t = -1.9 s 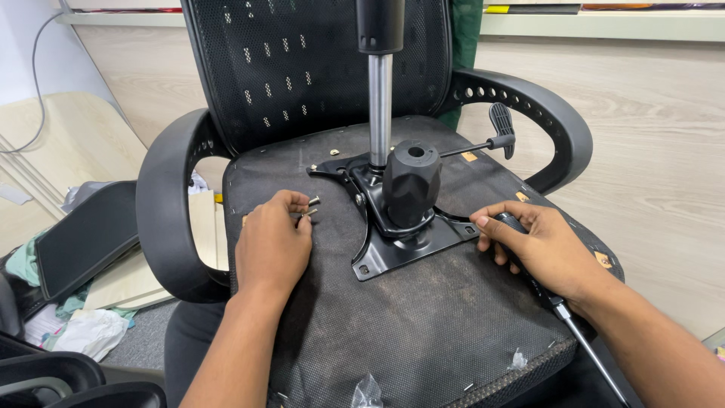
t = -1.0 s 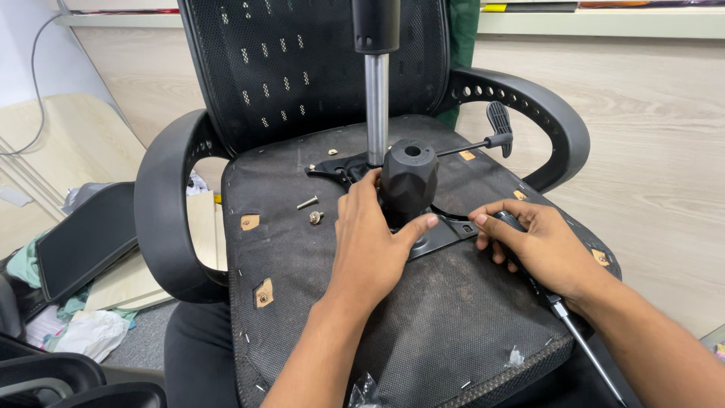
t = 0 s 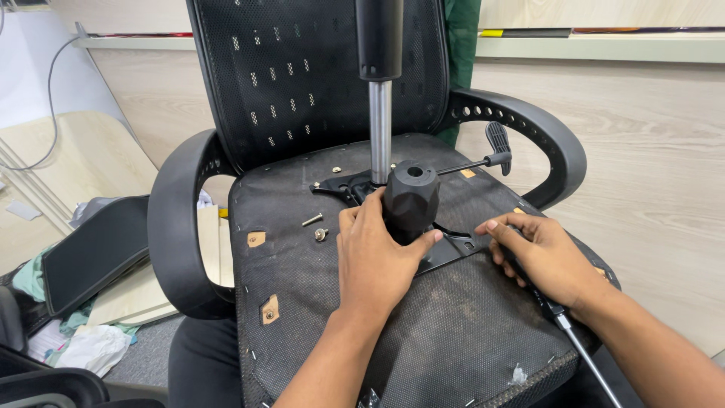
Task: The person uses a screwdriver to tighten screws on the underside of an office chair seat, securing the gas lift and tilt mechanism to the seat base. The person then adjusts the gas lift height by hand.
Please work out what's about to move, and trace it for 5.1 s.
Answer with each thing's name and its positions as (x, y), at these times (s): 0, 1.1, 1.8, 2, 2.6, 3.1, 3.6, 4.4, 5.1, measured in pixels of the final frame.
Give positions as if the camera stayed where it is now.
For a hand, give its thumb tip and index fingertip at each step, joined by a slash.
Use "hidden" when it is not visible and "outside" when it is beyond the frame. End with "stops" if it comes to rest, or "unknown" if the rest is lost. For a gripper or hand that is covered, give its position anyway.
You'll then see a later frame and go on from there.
black-handled screwdriver: (556, 313) (492, 131) (447, 78) (437, 119) (417, 100) (397, 98) (399, 105) stops
left hand: (435, 238)/(390, 192) (381, 178)/(385, 177) (389, 192)/(382, 190) (390, 192)/(387, 204) (403, 204)/(386, 212) (403, 211)/(384, 213) (400, 214)/(386, 209) stops
right hand: (487, 221)/(475, 236) (504, 85)/(500, 59) (437, 27)/outside (419, 91)/(422, 59) (407, 90)/(403, 41) (386, 80)/(394, 33) (392, 81)/(394, 30) (394, 86)/(415, 43) (394, 81)/(404, 36)

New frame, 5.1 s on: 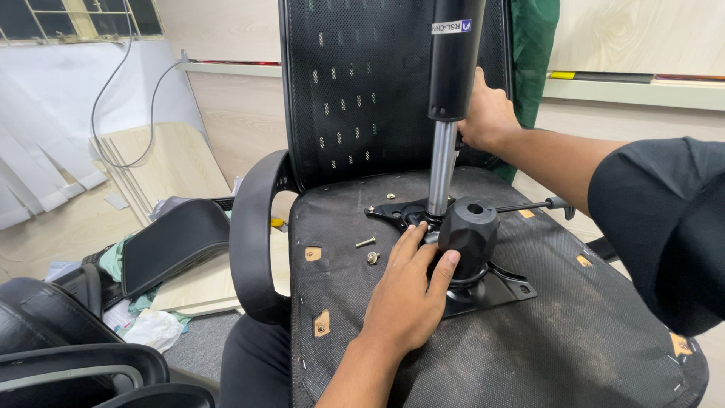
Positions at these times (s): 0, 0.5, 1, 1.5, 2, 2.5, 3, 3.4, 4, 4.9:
right hand: (454, 119)/(469, 77) (452, 119)/(478, 86) (452, 119)/(448, 90) (458, 105)/(458, 111) (459, 95)/(471, 113) (455, 94)/(465, 112) (442, 106)/(448, 125) (459, 102)/(464, 99) (469, 110)/(480, 107) (448, 98)/(457, 113)

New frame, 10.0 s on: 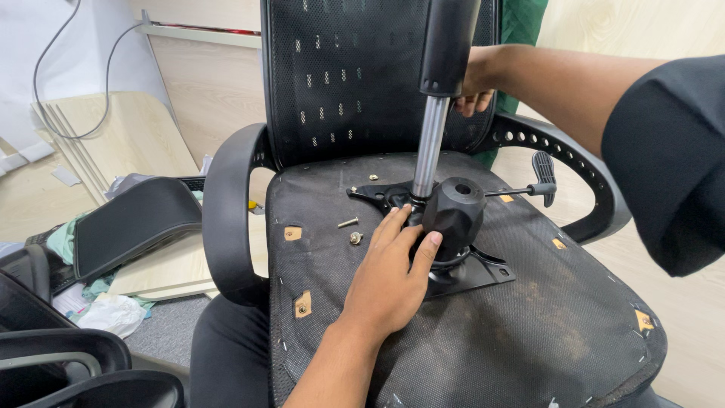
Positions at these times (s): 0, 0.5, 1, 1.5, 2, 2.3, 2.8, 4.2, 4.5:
right hand: (436, 91)/(451, 108) (433, 84)/(451, 107) (434, 88)/(448, 105) (444, 97)/(452, 105) (437, 105)/(454, 112) (434, 102)/(436, 104) (429, 83)/(443, 104) (452, 97)/(455, 105) (438, 82)/(452, 102)

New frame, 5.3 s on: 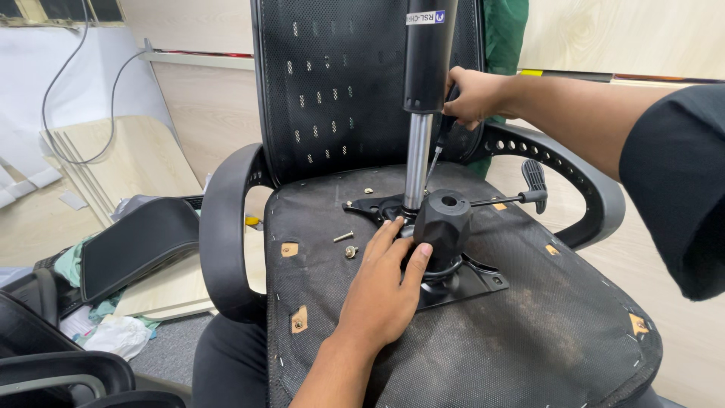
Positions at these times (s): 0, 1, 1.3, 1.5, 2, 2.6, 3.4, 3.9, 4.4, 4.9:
right hand: (440, 109)/(445, 97) (429, 103)/(433, 88) (437, 98)/(447, 101) (427, 104)/(434, 94) (426, 106)/(432, 116) (419, 104)/(436, 117) (444, 100)/(456, 97) (421, 101)/(439, 125) (436, 100)/(436, 99) (447, 104)/(458, 104)

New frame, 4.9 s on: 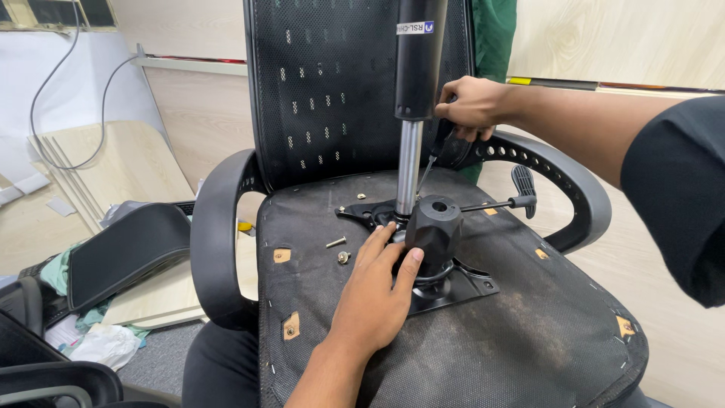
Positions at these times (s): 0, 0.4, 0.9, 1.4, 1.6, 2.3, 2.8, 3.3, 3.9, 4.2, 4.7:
right hand: (438, 109)/(449, 109) (429, 112)/(433, 107) (429, 114)/(419, 117) (426, 116)/(432, 122) (421, 111)/(430, 123) (441, 107)/(468, 113) (439, 101)/(475, 108) (426, 107)/(436, 89) (431, 106)/(445, 103) (431, 116)/(436, 108) (418, 106)/(428, 119)

